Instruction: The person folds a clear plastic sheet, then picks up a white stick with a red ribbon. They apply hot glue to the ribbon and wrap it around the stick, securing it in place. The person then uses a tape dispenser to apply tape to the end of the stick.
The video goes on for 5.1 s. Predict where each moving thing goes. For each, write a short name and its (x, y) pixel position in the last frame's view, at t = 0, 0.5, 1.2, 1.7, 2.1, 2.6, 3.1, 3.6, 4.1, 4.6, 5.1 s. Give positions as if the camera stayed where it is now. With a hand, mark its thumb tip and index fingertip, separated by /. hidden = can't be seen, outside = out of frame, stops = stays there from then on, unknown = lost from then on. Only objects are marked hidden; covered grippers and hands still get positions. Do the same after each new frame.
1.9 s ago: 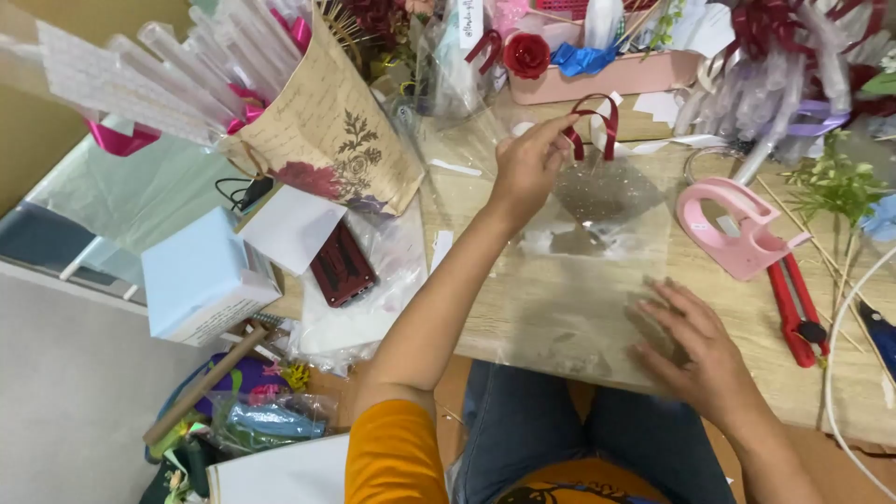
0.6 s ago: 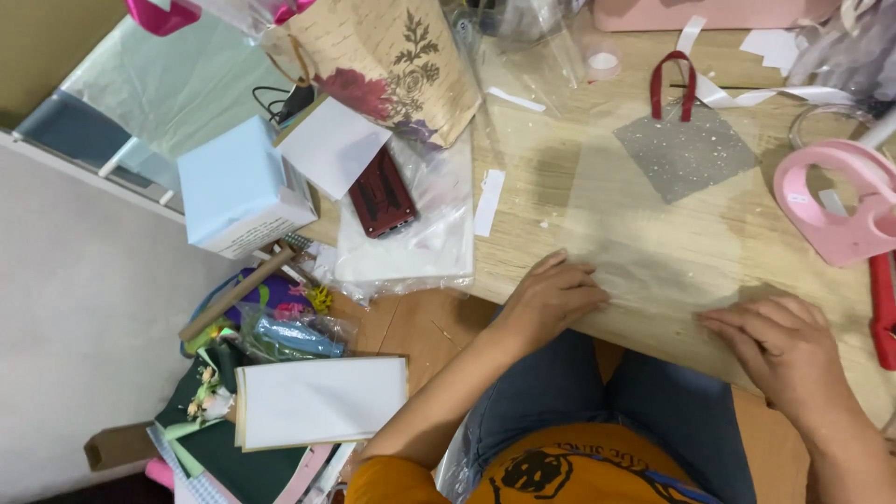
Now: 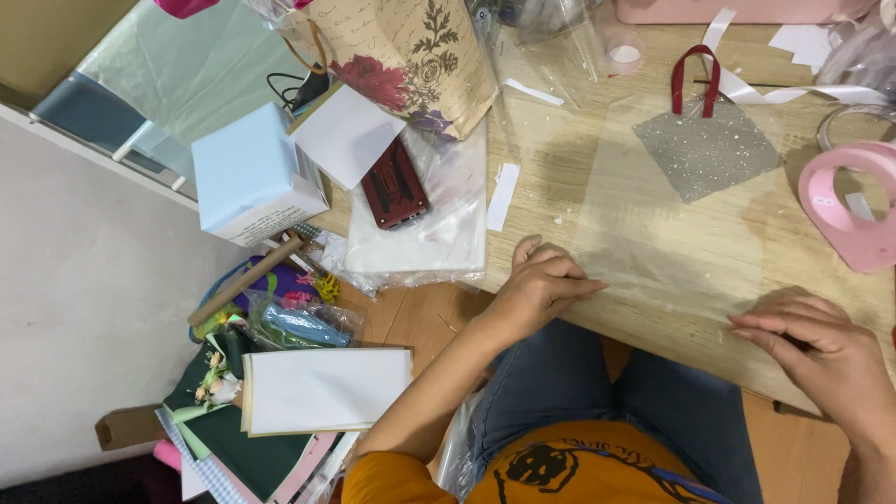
clear plastic bag with red ribbon handles: (672, 207) (681, 204) (685, 206) (686, 208) (689, 207) (692, 206) (692, 207) (699, 210) (693, 212) (699, 211) (690, 213)
left hand: (586, 291)/(604, 286) (597, 287)/(600, 287) (592, 286)/(591, 287) (594, 283)/(583, 294) (596, 282)/(614, 300) (616, 288)/(616, 291) (618, 281)/(613, 282) (611, 291)/(623, 295) (617, 294)/(620, 300) (620, 294)/(619, 299) (612, 289)/(612, 301)
right hand: (738, 335)/(736, 324) (746, 324)/(745, 312) (750, 327)/(747, 316) (737, 320)/(750, 328) (732, 329)/(723, 309) (732, 330)/(723, 318) (727, 322)/(725, 315) (718, 335)/(726, 321) (733, 328)/(720, 326) (724, 317)/(721, 315) (720, 333)/(716, 314)

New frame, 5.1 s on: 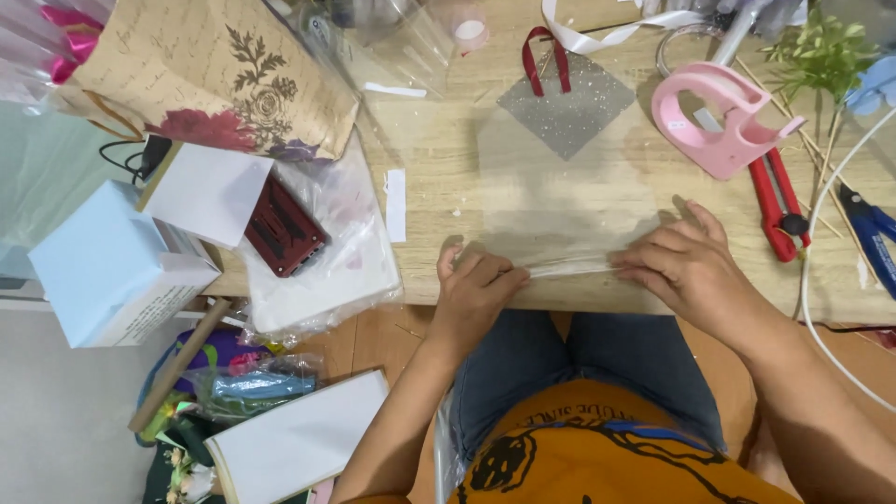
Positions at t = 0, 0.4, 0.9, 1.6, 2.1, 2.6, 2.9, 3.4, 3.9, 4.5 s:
left hand: (519, 268)/(521, 280) (525, 281)/(522, 279) (517, 258)/(524, 256) (513, 282)/(516, 283) (512, 270)/(511, 268) (503, 271)/(505, 275) (497, 271)/(499, 281) (504, 269)/(505, 270) (507, 286)/(536, 274) (547, 277)/(549, 278)
right hand: (623, 277)/(615, 261) (576, 281)/(580, 266) (588, 253)/(584, 241) (635, 277)/(630, 268) (638, 265)/(634, 262) (643, 273)/(635, 265) (641, 266)/(637, 265) (638, 268)/(644, 271) (632, 263)/(643, 273) (632, 279)/(640, 269)

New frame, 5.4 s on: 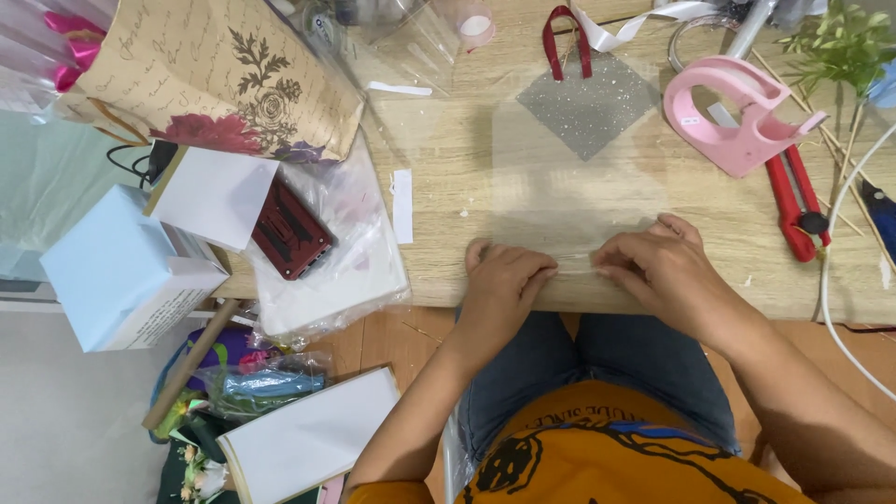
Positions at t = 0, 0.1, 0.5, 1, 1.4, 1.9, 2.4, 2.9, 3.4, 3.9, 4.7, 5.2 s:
left hand: (550, 268)/(554, 273) (554, 269)/(556, 273) (551, 276)/(552, 280) (530, 275)/(547, 285) (543, 275)/(546, 279) (541, 274)/(541, 283) (539, 265)/(536, 275) (547, 275)/(535, 286) (546, 260)/(536, 274) (555, 258)/(554, 263) (575, 264)/(570, 241) (560, 249)/(561, 219)
right hand: (604, 273)/(600, 265) (604, 271)/(600, 272) (603, 278)/(610, 266) (627, 286)/(624, 277) (628, 277)/(628, 273) (621, 279)/(621, 267) (622, 268)/(619, 264) (615, 275)/(618, 269) (611, 265)/(619, 263) (610, 263)/(610, 250) (594, 260)/(590, 231) (585, 256)/(580, 221)

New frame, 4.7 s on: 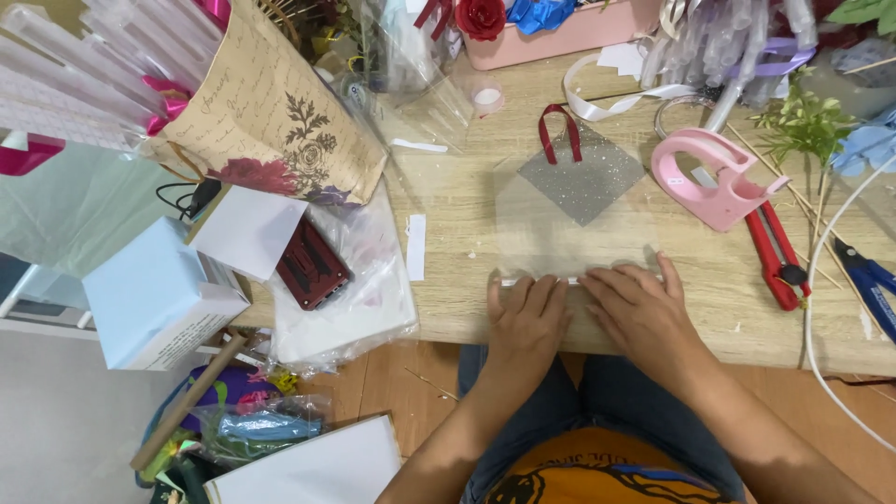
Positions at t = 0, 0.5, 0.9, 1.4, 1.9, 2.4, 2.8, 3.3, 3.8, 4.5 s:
clear plastic bag with red ribbon handles: (575, 224) (574, 218) (571, 216) (573, 262) (576, 252) (576, 242) (572, 235) (562, 235) (565, 231) (564, 221)
left hand: (572, 306)/(567, 283) (558, 292)/(559, 264) (545, 262)/(555, 256) (563, 321)/(569, 310) (573, 312)/(569, 289) (578, 301)/(564, 273) (571, 285)/(558, 249) (542, 238)/(534, 219) (547, 249)/(548, 239) (530, 235)/(543, 224)
right hand: (590, 303)/(586, 276) (581, 300)/(577, 267) (585, 262)/(582, 252) (603, 310)/(594, 299) (594, 312)/(586, 286) (583, 305)/(579, 274) (580, 292)/(575, 260) (588, 268)/(581, 247) (586, 244)/(578, 236) (584, 230)/(580, 218)

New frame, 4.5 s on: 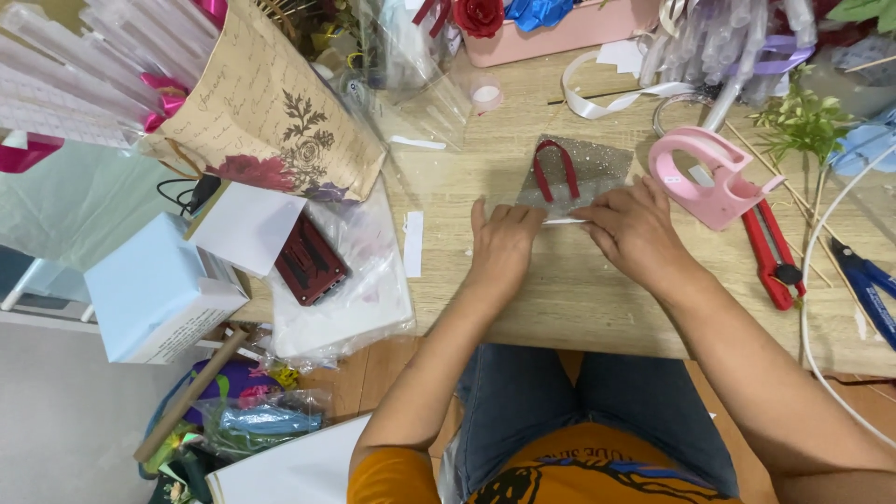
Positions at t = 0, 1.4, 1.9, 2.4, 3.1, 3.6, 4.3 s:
clear plastic bag with red ribbon handles: (563, 217) (563, 215) (560, 218) (559, 221) (554, 239) (522, 191) (424, 231)
gray glittery mesh square: (575, 176) (575, 176) (575, 176) (575, 176) (575, 176) (551, 229) (553, 201)
left hand: (529, 230)/(542, 219) (534, 216)/(535, 215) (531, 221)/(521, 210) (534, 229)/(526, 212) (533, 261)/(532, 251) (501, 242)/(493, 236) (428, 280)/(415, 266)
right hand: (583, 226)/(579, 214) (584, 220)/(586, 206) (584, 223)/(585, 208) (584, 228)/(586, 217) (586, 231)/(588, 228) (576, 303)/(571, 274) (566, 235)/(560, 230)

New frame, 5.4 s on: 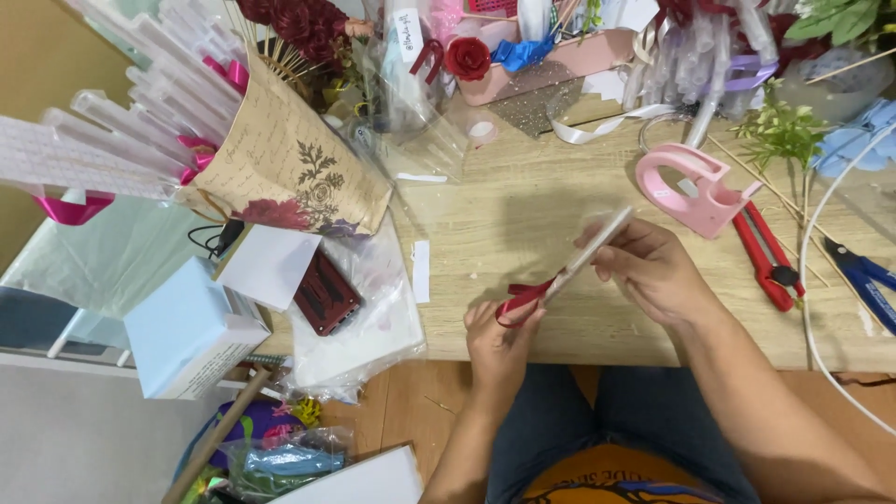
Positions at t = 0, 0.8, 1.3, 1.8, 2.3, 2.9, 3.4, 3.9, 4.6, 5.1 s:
clear plastic bag with red ribbon handles: (571, 270) (564, 285) (576, 286) (604, 299) (602, 342) (627, 390) (567, 276) (570, 273) (608, 289) (625, 266)
left hand: (544, 312)/(539, 304) (572, 309)/(560, 295) (586, 318)/(561, 303) (491, 269)/(501, 264) (599, 322)/(628, 361) (620, 366)/(649, 337) (571, 283)/(576, 279) (579, 274)/(570, 267) (623, 302)/(621, 288) (635, 273)/(632, 268)
right hand: (595, 253)/(589, 232) (559, 282)/(554, 238) (575, 268)/(585, 203) (614, 265)/(605, 228) (621, 320)/(590, 253) (657, 385)/(592, 346) (624, 268)/(608, 223) (607, 254)/(603, 250) (637, 267)/(639, 250) (745, 209)/(788, 153)

